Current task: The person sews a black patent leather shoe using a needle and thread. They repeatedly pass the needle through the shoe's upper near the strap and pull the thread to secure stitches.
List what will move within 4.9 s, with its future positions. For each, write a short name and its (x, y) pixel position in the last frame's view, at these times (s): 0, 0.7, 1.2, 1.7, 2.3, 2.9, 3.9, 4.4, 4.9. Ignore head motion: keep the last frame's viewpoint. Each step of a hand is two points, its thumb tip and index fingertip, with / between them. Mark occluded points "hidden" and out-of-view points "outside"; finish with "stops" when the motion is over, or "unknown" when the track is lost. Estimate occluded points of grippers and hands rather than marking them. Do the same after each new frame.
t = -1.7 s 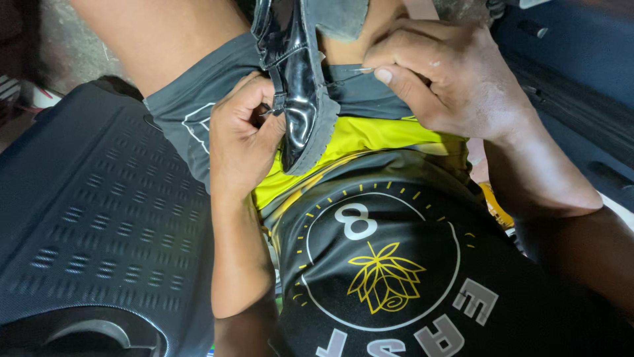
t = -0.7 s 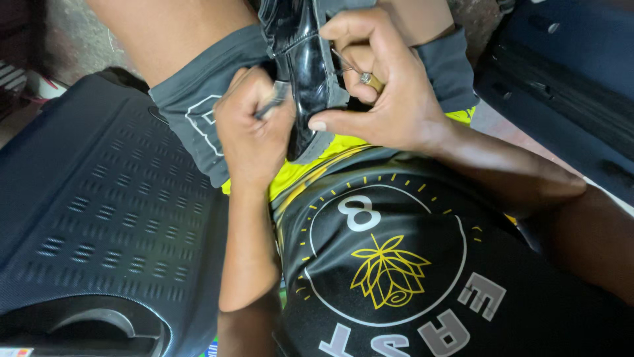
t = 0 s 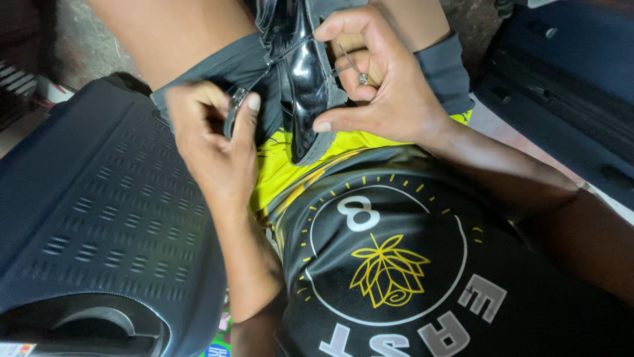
black patent leather shoe: (307, 61) (300, 44) (302, 29) (305, 37) (292, 58) (278, 65) (274, 117) (264, 99) (263, 101)
sewing awl with wooden handle: (364, 78) (379, 60) (371, 74) (364, 114) (352, 84) (360, 90) (374, 121) (428, 115) (391, 113)
black thread: (339, 69) (361, 57) (331, 57) (322, 67) (271, 80) (240, 95) (236, 191) (243, 162) (242, 165)
left hand: (251, 99)/(223, 108) (338, 103)/(291, 48) (311, 64)/(303, 61) (300, 74)/(300, 69) (254, 83)/(216, 13) (239, 109)/(203, 60) (241, 186)/(179, 134) (237, 171)/(170, 115) (238, 164)/(176, 110)
right hand: (319, 128)/(328, 45) (391, 29)/(347, 32) (351, 82)/(343, 53) (348, 117)/(363, 112) (333, 96)/(332, 85) (340, 100)/(328, 77) (352, 137)/(339, 113) (405, 143)/(403, 147) (355, 141)/(354, 137)

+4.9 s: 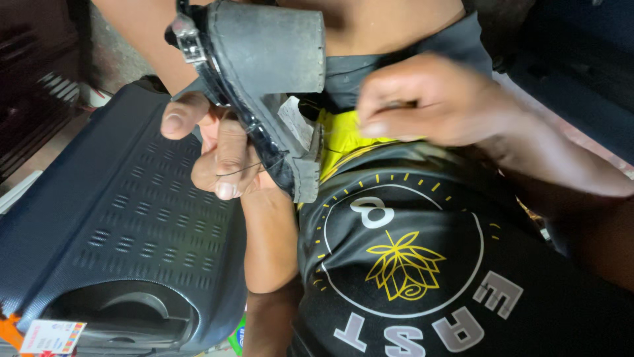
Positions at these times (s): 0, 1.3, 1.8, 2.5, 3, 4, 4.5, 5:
black patent leather shoe: (260, 104) (283, 42) (275, 48) (303, 74) (317, 74) (330, 75) (325, 73) (314, 76)
sewing awl with wooden handle: (396, 105) (377, 88) (393, 81) (418, 71) (383, 89) (392, 82) (389, 79) (382, 79)
black thread: (243, 170) hidden (343, 44) (348, 32) (366, 84) (372, 86) (373, 83) (261, 99)
left hand: (241, 168)/(171, 123) (358, 135)/(312, 23) (366, 128)/(301, 10) (256, 96)/(246, 89) (308, 104)/(292, 93) (317, 98)/(298, 96) (318, 94)/(302, 93) (208, 103)/(203, 117)
right hand: (359, 137)/(359, 132) (348, 100)/(355, 90) (445, 58)/(433, 26) (411, 79)/(391, 37) (336, 138)/(342, 40) (350, 121)/(366, 45) (347, 119)/(360, 42) (344, 115)/(352, 42)

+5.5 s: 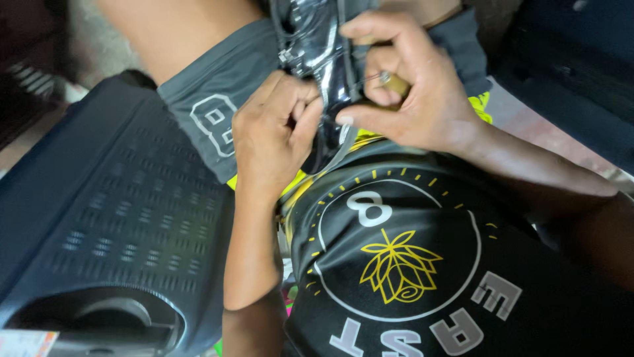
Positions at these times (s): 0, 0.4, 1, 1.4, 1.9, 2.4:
sewing awl with wooden handle: (388, 80) (432, 86) (379, 87) (417, 63) (429, 61) (405, 48)
black thread: (297, 67) (322, 51) (361, 26) (364, 61) (411, 39) (362, 54)
left hand: (319, 97)/(310, 93) (307, 101)/(292, 112) (293, 96)/(281, 125) (297, 109)/(299, 107) (321, 107)/(302, 123) (327, 102)/(287, 132)
right hand: (347, 122)/(354, 28) (404, 102)/(389, 37) (360, 97)/(367, 88) (389, 78)/(395, 79) (441, 28)/(420, 62) (403, 38)/(394, 64)

